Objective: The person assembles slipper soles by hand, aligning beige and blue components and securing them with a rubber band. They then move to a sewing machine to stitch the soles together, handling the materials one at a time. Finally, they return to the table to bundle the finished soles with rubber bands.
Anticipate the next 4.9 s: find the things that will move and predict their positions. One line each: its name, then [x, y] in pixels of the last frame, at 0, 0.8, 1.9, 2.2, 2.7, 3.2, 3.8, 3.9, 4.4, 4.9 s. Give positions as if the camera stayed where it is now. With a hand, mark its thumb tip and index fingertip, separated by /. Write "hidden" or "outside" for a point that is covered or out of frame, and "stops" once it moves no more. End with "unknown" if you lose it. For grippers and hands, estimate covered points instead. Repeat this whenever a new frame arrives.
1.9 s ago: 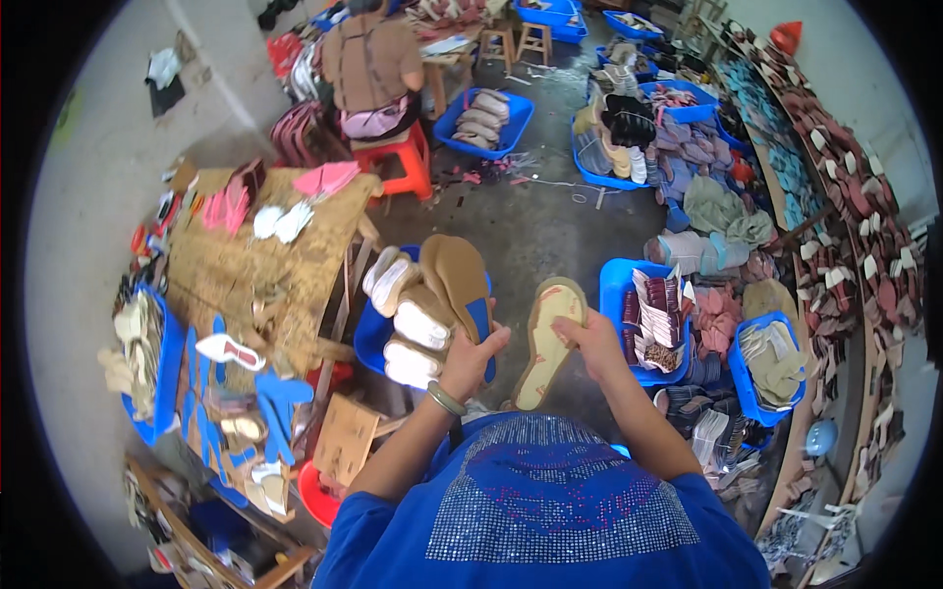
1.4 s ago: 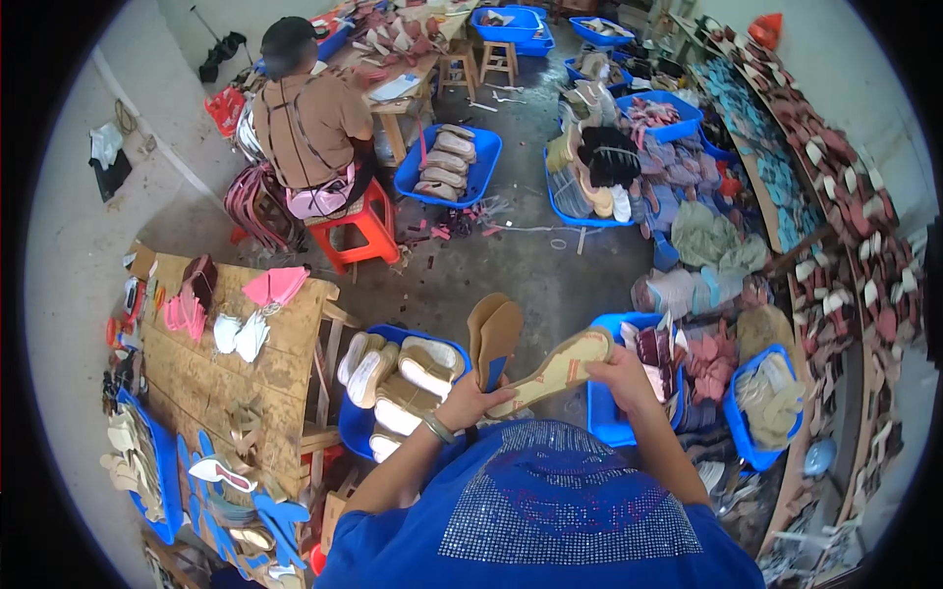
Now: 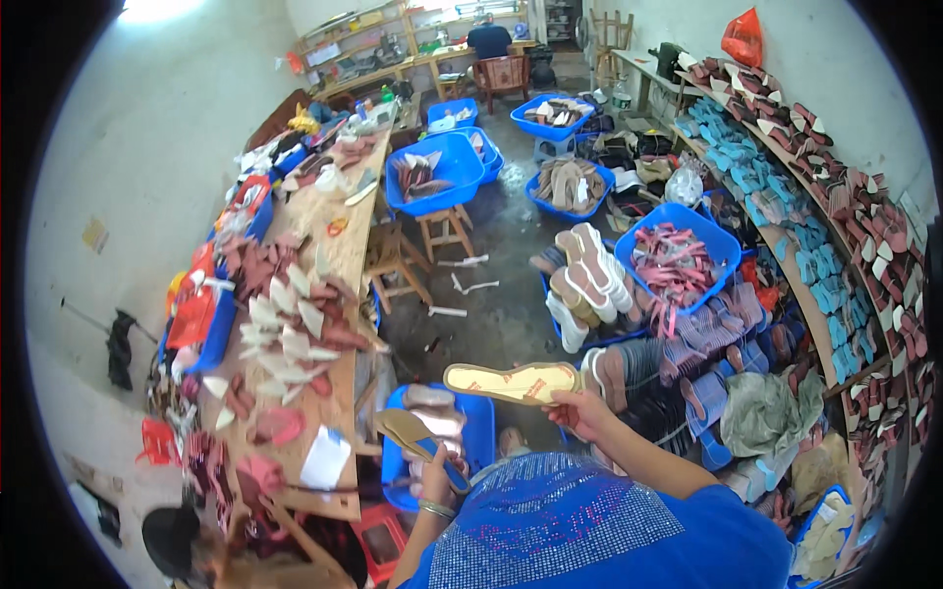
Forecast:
beige insole with blue patch: [511, 383] [526, 163] [558, 102] [534, 87] [480, 74] [459, 75] [486, 53] [489, 52] [502, 46] [520, 43]
beige insole with blue patch: [420, 445] [436, 175] [516, 101] [491, 95] [452, 78] [434, 74] [464, 47] [467, 45] [493, 36] [518, 37]
beige insole with blue patch: hidden hidden [512, 105] hidden hidden hidden hidden hidden hidden [517, 39]
left hand: [439, 439]/[450, 449] [451, 182]/[452, 185] [524, 107]/[525, 111] [501, 100]/[502, 104] [461, 81]/[465, 85] [436, 76]/[440, 81] [472, 51]/[469, 55] [475, 49]/[472, 53] [494, 41]/[494, 43] [514, 41]/[516, 42]
right hand: [556, 393]/[547, 396] [543, 176]/[538, 180] [559, 106]/[559, 110] [539, 88]/[539, 91] [493, 70]/[491, 73] [470, 70]/[469, 74] [495, 52]/[495, 55] [498, 51]/[498, 54] [505, 46]/[505, 49] [521, 42]/[521, 46]

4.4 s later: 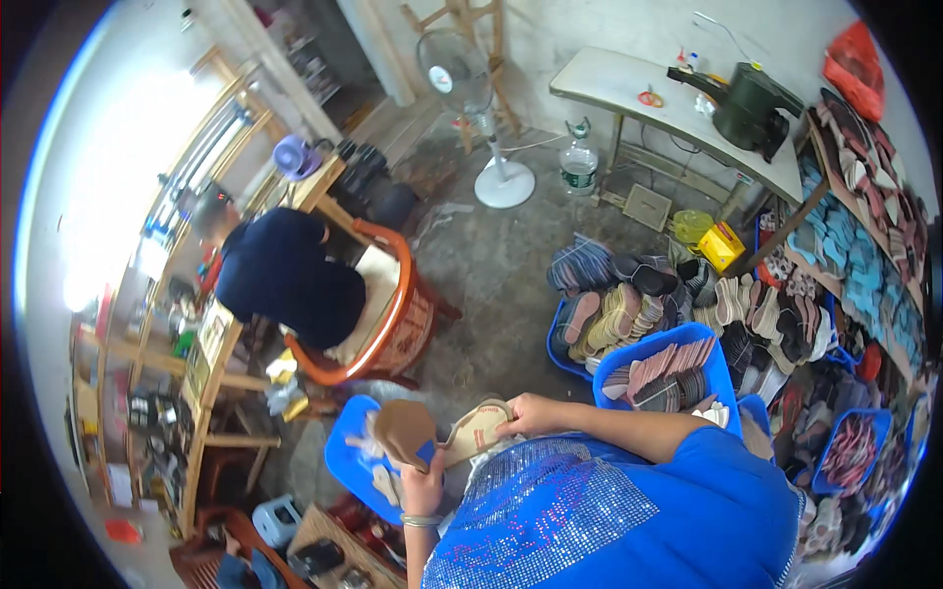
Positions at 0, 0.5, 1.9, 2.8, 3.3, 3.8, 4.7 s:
beige insole with blue patch: [474, 431] [442, 295] [617, 96] [643, 92] [657, 75] [665, 69] [680, 72]
beige insole with blue patch: [408, 434] [411, 279] [604, 71] stops
left hand: [444, 454]/[438, 446] [413, 301]/[415, 295] [616, 87]/[622, 91] [644, 83]/[643, 88] [659, 71]/[658, 71] [671, 70]/[675, 68] [686, 74]/[690, 78]
right hand: [494, 434]/[493, 428] [453, 300]/[462, 309] [615, 98]/[612, 106] [755, 200]/[750, 204] [735, 158]/[748, 161] [673, 79]/[669, 84] [686, 80]/[679, 82]

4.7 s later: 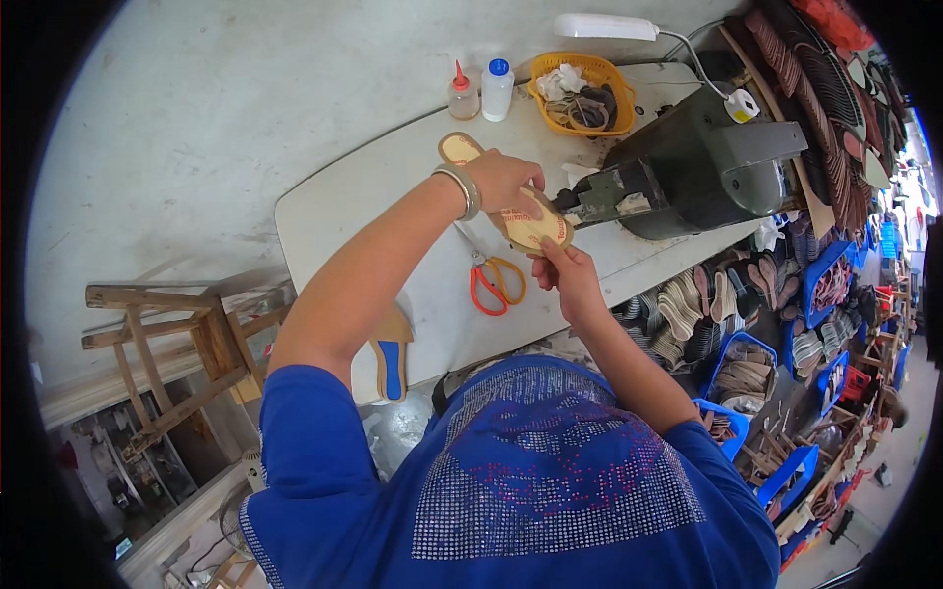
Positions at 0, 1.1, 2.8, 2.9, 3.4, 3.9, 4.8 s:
beige insole with blue patch: [511, 203] [513, 271] [461, 317] [461, 317] [452, 290] stops
beige insole with blue patch: [389, 350] [389, 350] [389, 350] [387, 342] [395, 309] [479, 330] [510, 300]
left hand: [536, 215]/[533, 188] [533, 225]/[519, 207] [428, 326]/[390, 310] [407, 361]/[370, 347] [399, 345]/[394, 328] [415, 303]/[468, 285] [498, 278]/[503, 286]
right hand: [547, 239]/[536, 258] [548, 243]/[548, 258] [503, 309]/[501, 304] [501, 310]/[501, 303] [497, 317]/[497, 300] [483, 304]/[470, 302] [551, 277]/[543, 272]

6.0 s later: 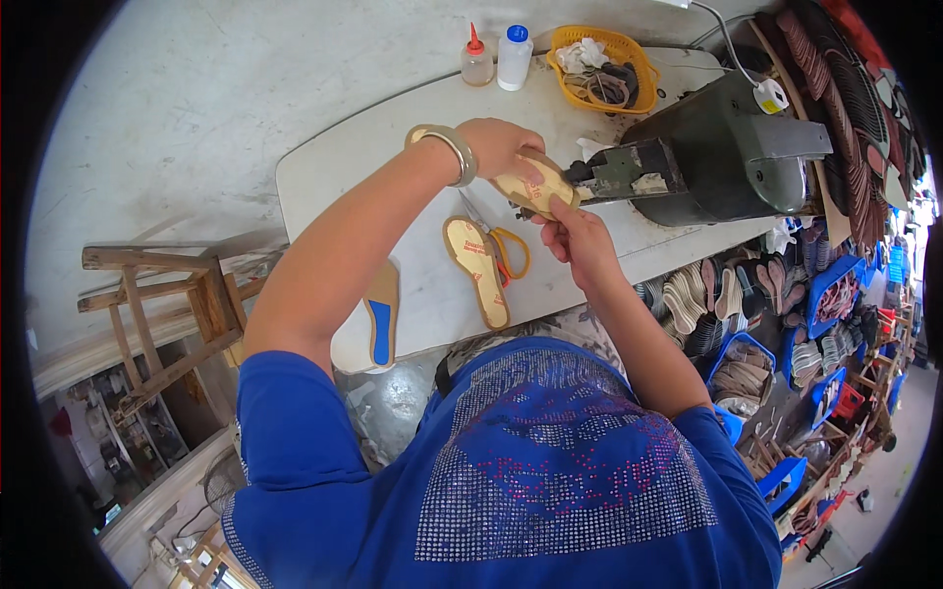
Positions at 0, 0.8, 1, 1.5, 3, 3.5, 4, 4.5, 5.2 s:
beige insole with blue patch: [530, 177] [534, 240] [541, 236] [542, 224] [479, 277] stops
beige insole with blue patch: [382, 314] [382, 314] [382, 314] [382, 314] [461, 308] [495, 261] [531, 198] [524, 177] [514, 187]
left hand: [538, 182]/[534, 159] [551, 190]/[522, 179] [551, 182]/[519, 175] [540, 170]/[508, 165] [436, 301]/[441, 289] [478, 267]/[486, 236] [548, 209]/[538, 171] [544, 191]/[535, 164] [526, 182]/[512, 162]
right hand: [556, 199]/[538, 223] [532, 271]/[524, 252] [545, 264]/[536, 246] [553, 254]/[546, 239] [514, 290]/[492, 303] [544, 289]/[529, 302] [559, 245]/[540, 260] [557, 223]/[538, 239] [559, 193]/[545, 217]

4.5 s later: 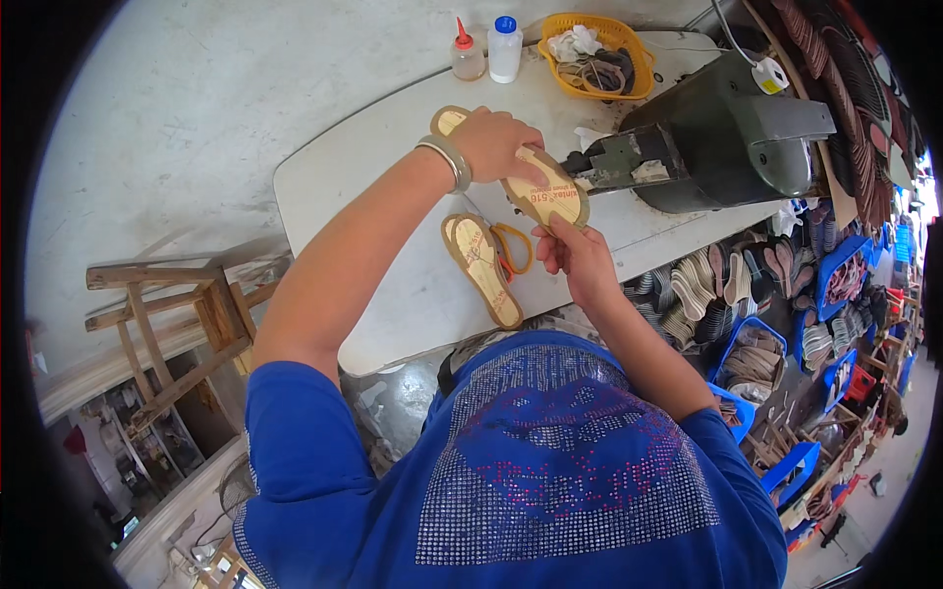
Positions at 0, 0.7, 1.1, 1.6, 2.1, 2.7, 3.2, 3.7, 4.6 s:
beige insole with blue patch: [485, 269] [485, 269] [485, 269] [485, 269] [485, 269] [481, 274] [478, 266] [439, 287] [456, 276]
beige insole with blue patch: [519, 172] [510, 183] [514, 238] [540, 232] [510, 257] [431, 328] [428, 315] [414, 315] [439, 299]
left hand: [541, 184]/[531, 157] [522, 176]/[507, 156] [531, 192]/[512, 170] [544, 176]/[513, 159] [505, 205]/[499, 186] [417, 306]/[431, 292] [399, 297]/[437, 278] [389, 289]/[441, 251] [446, 287]/[480, 257]
right hand: [556, 217]/[538, 234] [557, 185]/[544, 211] [540, 232]/[528, 238] [542, 258]/[532, 238] [529, 282]/[522, 264] [500, 299]/[517, 259] [518, 279]/[520, 267] [485, 306]/[481, 292] [499, 331]/[485, 259]

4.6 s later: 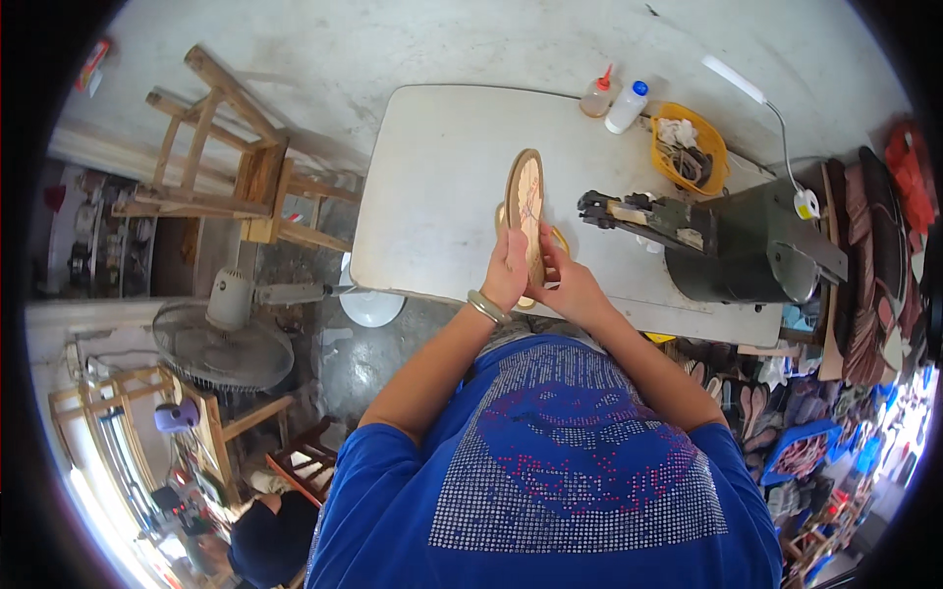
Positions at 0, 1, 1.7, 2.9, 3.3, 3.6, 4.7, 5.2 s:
beige insole with blue patch: [502, 228] [502, 228] [502, 228] [509, 503] [425, 562] [408, 558] outside outside
beige insole with blue patch: [529, 218] [559, 294] [458, 266] [470, 411] [471, 497] [488, 492] hidden hidden
beige insole with blue patch: [516, 218] [533, 288] [445, 263] [475, 386] [481, 476] [498, 468] hidden hidden
left hand: [513, 226]/[544, 226] [524, 279]/[548, 304] [455, 251]/[455, 264] [472, 397]/[466, 400] [456, 472]/[457, 465] [488, 475]/[485, 470] unknown
right hand: [524, 291]/[542, 234] [710, 335]/[696, 329] [667, 322]/[682, 321] [467, 492]/[493, 499] [408, 536]/[413, 540] [391, 534]/[395, 533] [416, 583]/[423, 584] outside

